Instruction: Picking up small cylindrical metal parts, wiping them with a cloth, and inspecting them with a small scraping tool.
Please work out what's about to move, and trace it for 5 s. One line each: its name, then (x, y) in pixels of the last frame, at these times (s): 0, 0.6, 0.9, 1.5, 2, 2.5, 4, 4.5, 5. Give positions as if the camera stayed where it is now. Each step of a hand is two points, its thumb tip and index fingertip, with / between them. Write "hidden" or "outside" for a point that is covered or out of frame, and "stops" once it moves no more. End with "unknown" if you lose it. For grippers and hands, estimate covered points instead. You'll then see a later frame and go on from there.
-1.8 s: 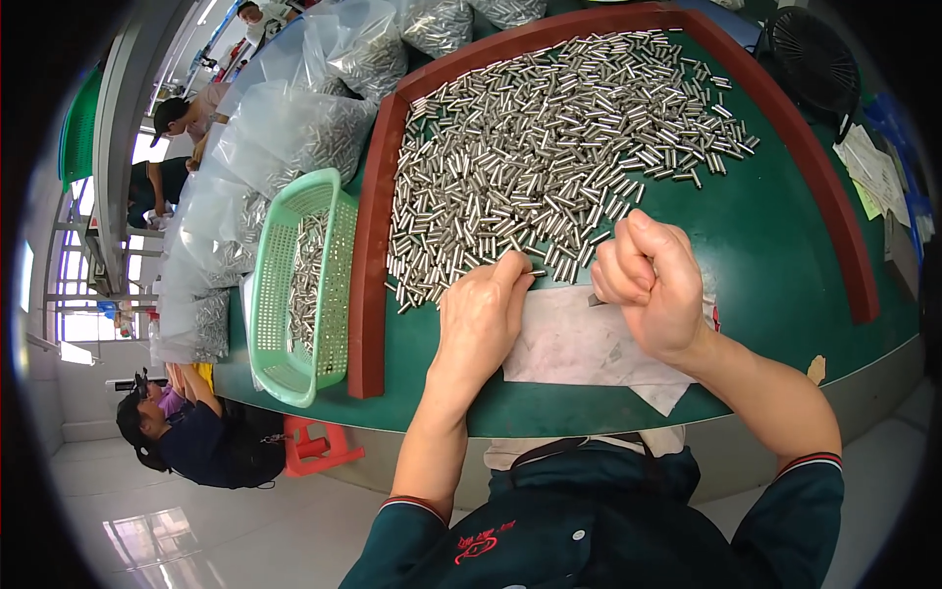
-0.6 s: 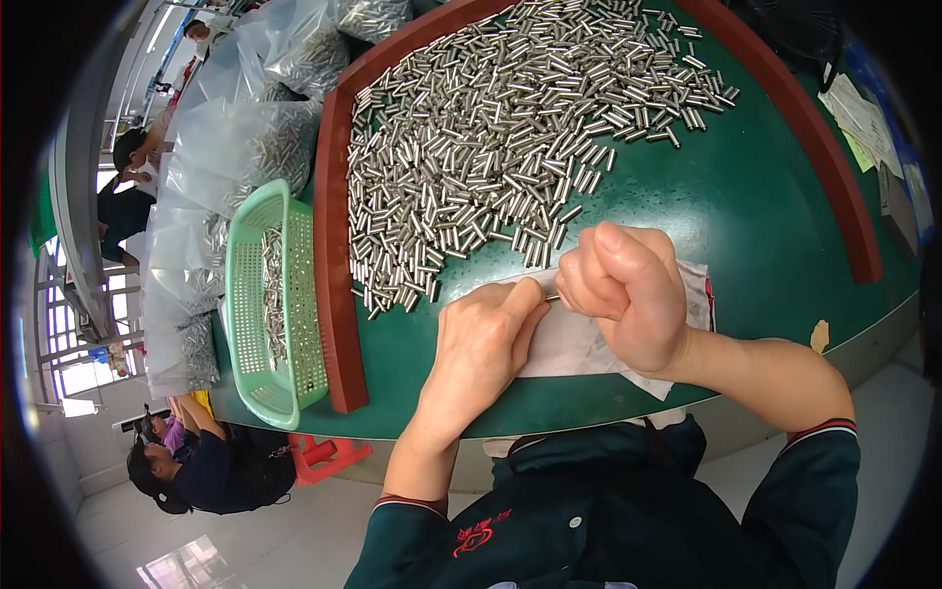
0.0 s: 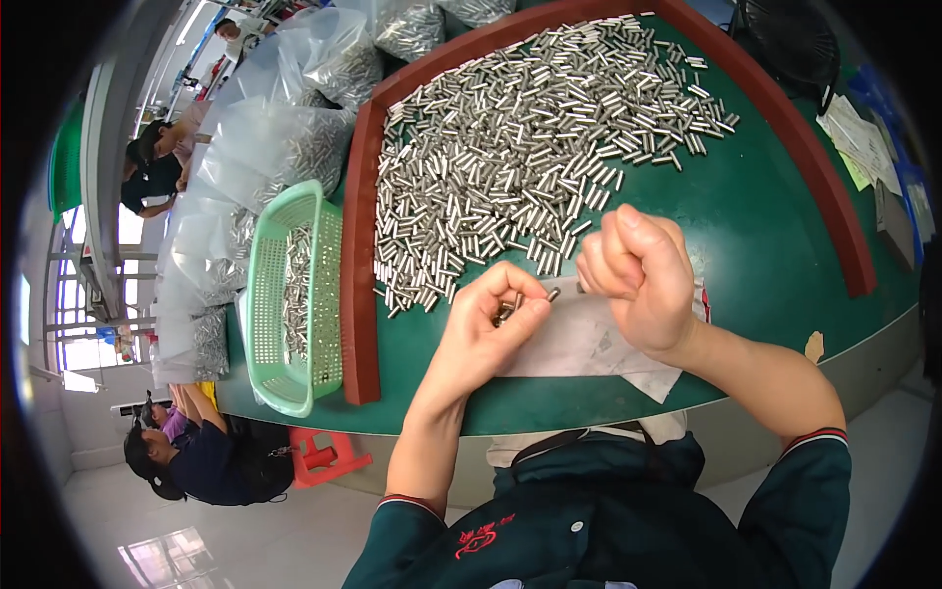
small metal scraping tool: (580, 287) (575, 296) (575, 299) (578, 295) (561, 302) hidden (570, 295) stops
small steel pin: (552, 294) (506, 265) hidden hidden hidden hidden hidden hidden hidden
small steel pin: hidden hidden hidden hidden (551, 307) (552, 307) (494, 265) hidden hidden
handful of steel pins: (503, 312) (487, 300) hidden hidden hidden hidden (479, 297) hidden hidden
left hand: (540, 301)/(528, 305) (493, 265)/(512, 249) (463, 252)/(488, 272) (519, 278)/(510, 279) (543, 313)/(528, 308) (542, 314)/(525, 311) (481, 261)/(501, 247) (480, 248)/(484, 254) (501, 253)/(482, 250)
right hand: (621, 206)/(640, 279) (609, 217)/(629, 281) (608, 217)/(630, 281) (616, 205)/(635, 277) (601, 217)/(620, 289) unknown

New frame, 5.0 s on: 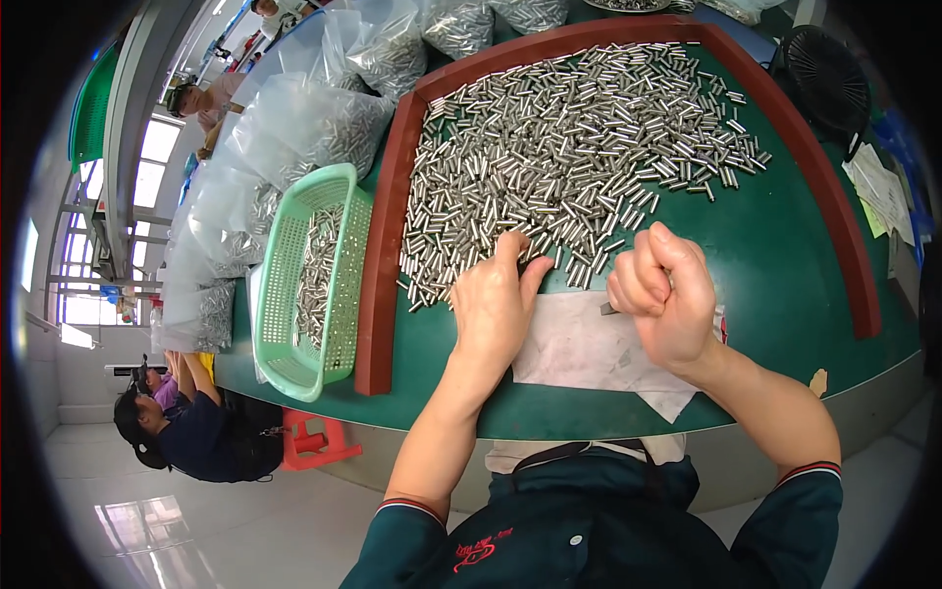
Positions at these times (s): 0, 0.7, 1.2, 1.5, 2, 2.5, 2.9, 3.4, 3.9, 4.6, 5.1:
small steel pin: hidden (579, 316) (582, 317) (580, 317) (582, 317) (585, 314) (547, 285) (539, 271) hidden hidden hidden
small steel pin: hidden hidden hidden hidden hidden hidden hidden hidden hidden (518, 270) (584, 314)
left hand: (534, 259)/(516, 254) (570, 323)/(558, 315) (571, 323)/(555, 320) (571, 323)/(555, 320) (571, 322)/(553, 322) (575, 321)/(555, 322) (533, 285)/(539, 289) (529, 265)/(553, 262) (252, 273)/(241, 257) (511, 281)/(507, 273) (566, 324)/(561, 319)
right hand: (655, 227)/(665, 293) (655, 233)/(659, 309) (648, 235)/(656, 310) (645, 242)/(653, 312) (645, 244)/(652, 315) (633, 252)/(650, 317) (651, 251)/(662, 315) (652, 240)/(661, 307) stops

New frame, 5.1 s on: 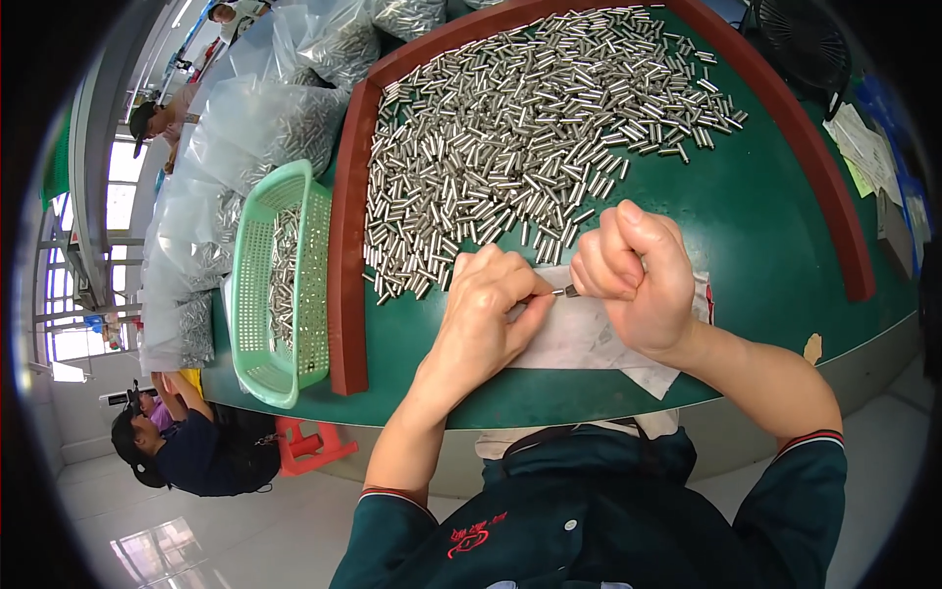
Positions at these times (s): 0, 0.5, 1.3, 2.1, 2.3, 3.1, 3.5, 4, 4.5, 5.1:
small steel pin: hidden hidden hidden hidden hidden (559, 298) (560, 298) (560, 299) (559, 295) (508, 260)
left hand: (539, 303)/(534, 299) (540, 300)/(536, 301) (533, 290)/(529, 285) (487, 236)/(495, 257) (530, 266)/(519, 262) (544, 309)/(538, 304) unknown
right hand: (622, 198)/(637, 275) (617, 199)/(637, 279) (618, 215)/(637, 283) (618, 204)/(637, 271) (616, 204)/(635, 271) (616, 205)/(638, 280) (612, 206)/(637, 281) (610, 218)/(632, 289) (592, 236)/(617, 292) (615, 209)/(634, 276)

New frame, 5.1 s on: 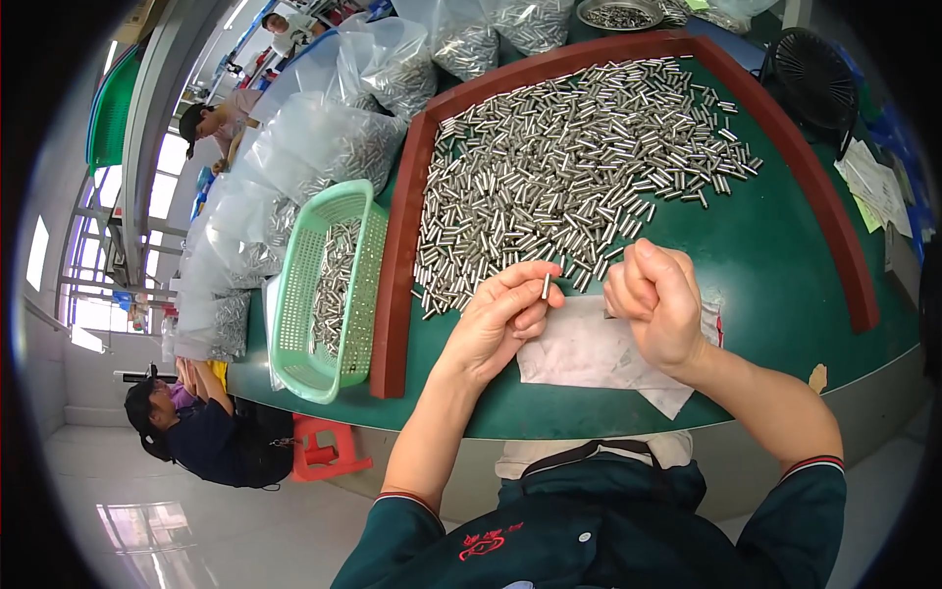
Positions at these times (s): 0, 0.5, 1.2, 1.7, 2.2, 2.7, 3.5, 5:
small steel pin: hidden hidden (570, 302) (582, 321) (583, 321) (582, 318) hidden hidden
left hand: (534, 286)/(552, 270) (551, 278)/(546, 275) (553, 310)/(548, 304) (569, 326)/(563, 323) (569, 328)/(563, 324) (570, 326)/(562, 325) (512, 260)/(531, 266) (571, 328)/(569, 323)

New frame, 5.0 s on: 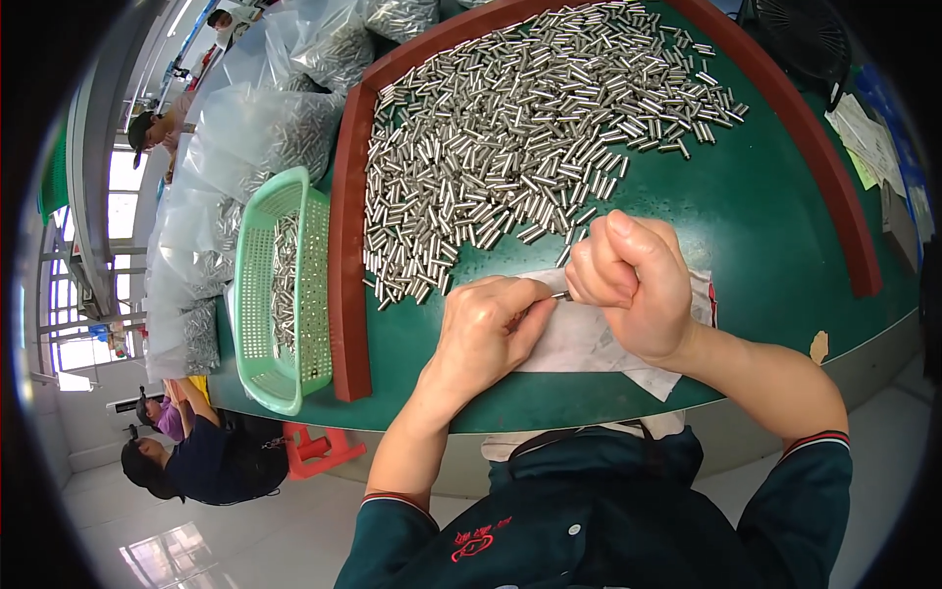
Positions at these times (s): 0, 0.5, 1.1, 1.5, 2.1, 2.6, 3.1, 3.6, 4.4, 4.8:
small steel pin: (558, 296) (557, 295) (557, 296) (533, 279) hidden hidden hidden hidden hidden hidden
small steel pin: hidden hidden hidden hidden hidden (537, 244) (557, 295) stops
left hand: (540, 305)/(538, 301) (541, 306)/(535, 302) (544, 306)/(535, 306) (521, 283)/(516, 288) (463, 240)/(476, 248) (521, 259)/(516, 253) (537, 306)/(536, 303) stops

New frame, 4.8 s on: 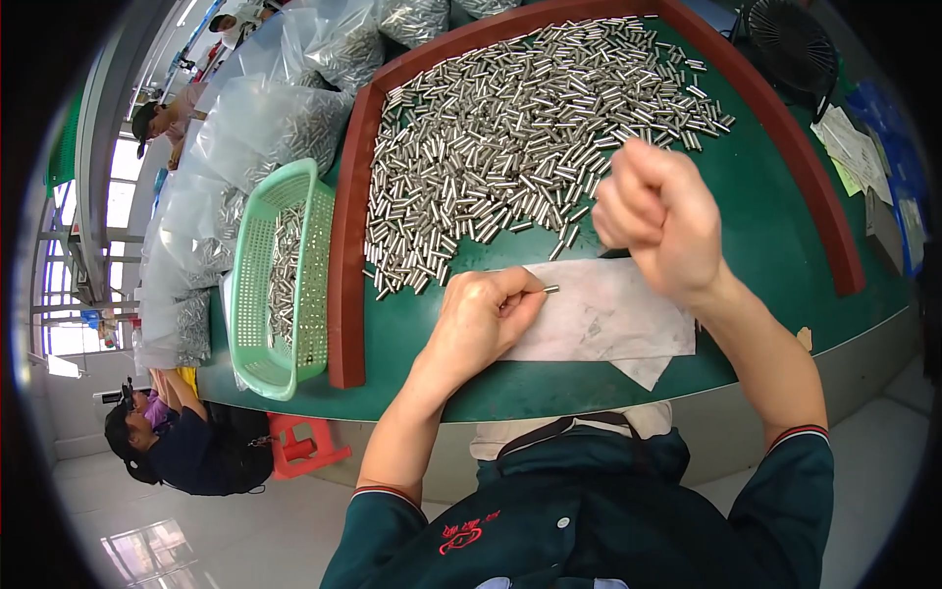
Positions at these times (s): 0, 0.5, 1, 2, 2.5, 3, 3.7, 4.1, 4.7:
small steel pin: hidden hidden hidden hidden (525, 235) (553, 287) (553, 288) (553, 286) (492, 245)
right hand: (613, 162)/(642, 230) (603, 189)/(632, 257) (592, 203)/(616, 270) (598, 183)/(626, 251) (597, 183)/(625, 249) (608, 205)/(624, 271) stops

